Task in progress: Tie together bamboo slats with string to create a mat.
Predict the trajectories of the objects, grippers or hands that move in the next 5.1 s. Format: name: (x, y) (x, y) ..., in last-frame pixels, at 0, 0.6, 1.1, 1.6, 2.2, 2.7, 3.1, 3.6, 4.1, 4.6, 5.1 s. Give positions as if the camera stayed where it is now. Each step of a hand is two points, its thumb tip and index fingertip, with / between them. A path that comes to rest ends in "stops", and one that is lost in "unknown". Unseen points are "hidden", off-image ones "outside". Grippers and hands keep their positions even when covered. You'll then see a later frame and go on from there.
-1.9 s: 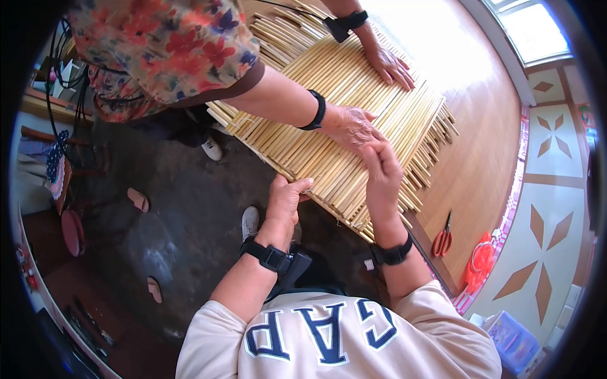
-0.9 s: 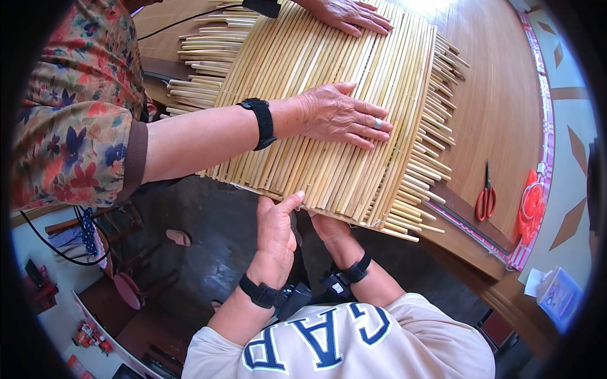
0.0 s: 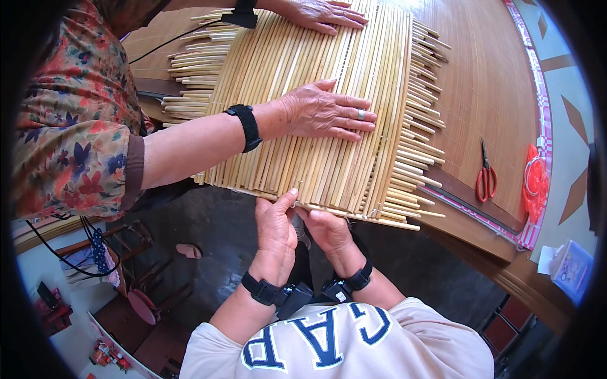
white string: hidden (300, 210) (301, 198) (299, 197) (295, 185) (286, 191) (279, 180) (414, 161) (475, 23) (323, 147) (293, 185)
right hand: (317, 209)/(310, 181) (321, 198)/(312, 176) (320, 198)/(312, 176) (321, 205)/(311, 182) (301, 181)/(303, 175) (290, 190)/(290, 185) (280, 168)/(282, 167) unknown

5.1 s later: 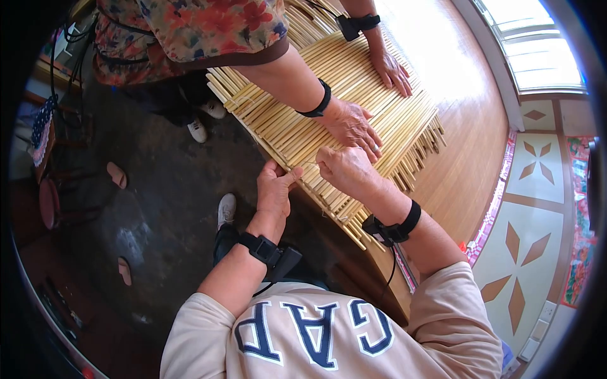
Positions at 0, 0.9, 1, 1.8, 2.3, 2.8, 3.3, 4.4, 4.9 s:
white string: (311, 163) (302, 163) (301, 163) (299, 164) (298, 164) (296, 164) (344, 153) (345, 150) (320, 167)
right hand: (327, 162)/(330, 162) (320, 166)/(326, 166) (318, 168)/(324, 168) (320, 165)/(318, 163) (313, 165)/(316, 163) (303, 165)/(309, 158) (296, 174)/(299, 160) (294, 168)/(298, 157) (331, 149)/(333, 139)

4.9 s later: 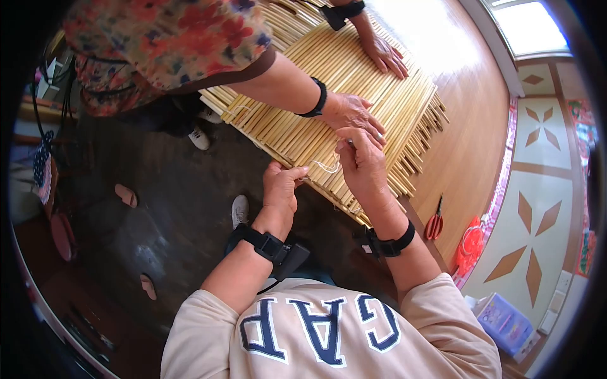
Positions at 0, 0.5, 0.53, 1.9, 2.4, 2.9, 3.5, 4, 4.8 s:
white string: (328, 167) (362, 147) (362, 148) (353, 147) (332, 160) (325, 160) (311, 162) (292, 164) (238, 191)
right hand: (337, 147)/(338, 137) (317, 150)/(316, 150) (317, 150)/(316, 150) (308, 154)/(307, 154) (291, 199)/(294, 188) (298, 171)/(304, 161) (295, 181)/(305, 172) (302, 211)/(306, 205) (331, 231)/(334, 229)

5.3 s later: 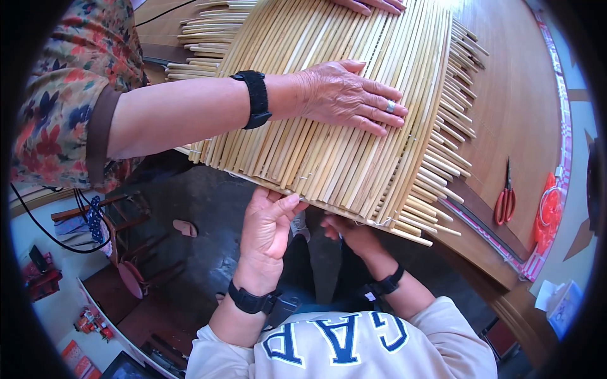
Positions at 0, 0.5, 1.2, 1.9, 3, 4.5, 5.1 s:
left hand: (288, 193)/(285, 168) (298, 188)/(291, 166) (297, 187)/(289, 166) (296, 187)/(290, 166) (368, 62)/(401, 100) (308, 165)/(299, 137) (364, 65)/(400, 97)
right hand: (331, 215)/(327, 213) (307, 190)/(306, 196) (307, 189)/(305, 187) (310, 195)/(310, 186) (308, 187)/(307, 185) (316, 202)/(313, 178) (328, 197)/(313, 173)

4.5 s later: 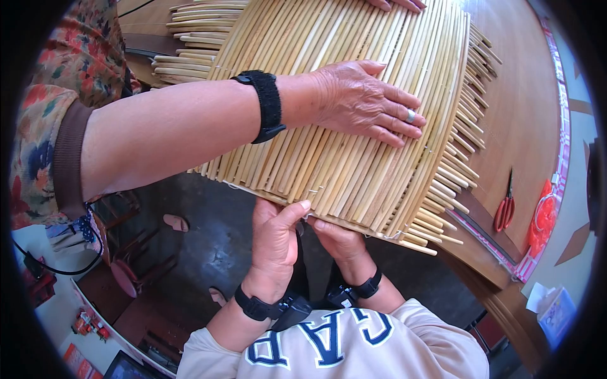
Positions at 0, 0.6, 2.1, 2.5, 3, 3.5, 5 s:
white string: (312, 203) (312, 201) (289, 256) hidden hidden hidden (301, 181)
left hand: (320, 179)/(308, 143) (387, 68)/(421, 107) (306, 201)/(294, 190) (304, 196)/(292, 182) (304, 197)/(295, 183) (281, 210)/(285, 213) (279, 181)/(273, 184)
right hand: (326, 216)/(321, 188) (339, 213)/(321, 183) (326, 169)/(319, 172) unknown

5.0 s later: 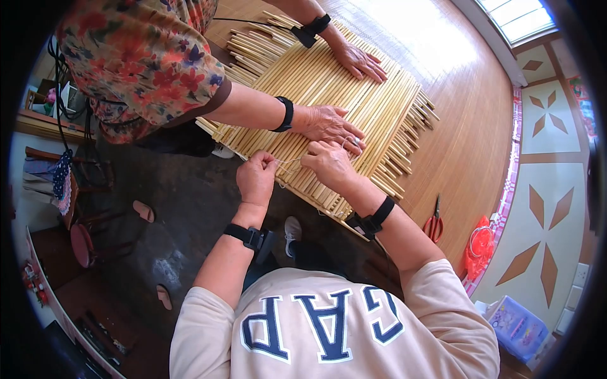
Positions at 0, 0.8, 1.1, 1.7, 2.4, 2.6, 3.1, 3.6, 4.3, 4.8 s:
white string: (288, 161) (283, 168) (281, 174) (279, 174) (279, 175) (307, 168) (291, 168) (289, 174) (313, 167) (288, 192)
left hand: (276, 158)/(272, 160) (272, 168)/(266, 170) (270, 176)/(268, 179) (268, 173)/(266, 175) (269, 176)/(266, 177) (267, 173)/(265, 172) (257, 176)/(259, 171) (256, 190)/(254, 191) (259, 176)/(259, 174) (258, 186)/(256, 186)
right hand: (310, 165)/(311, 162) (305, 161)/(304, 158) (305, 160)/(302, 156) (295, 168)/(294, 160) (293, 169)/(291, 161) (285, 175)/(284, 167) (277, 178)/(275, 170) (282, 176)/(281, 169) (276, 191)/(276, 185) (318, 226)/(319, 223)

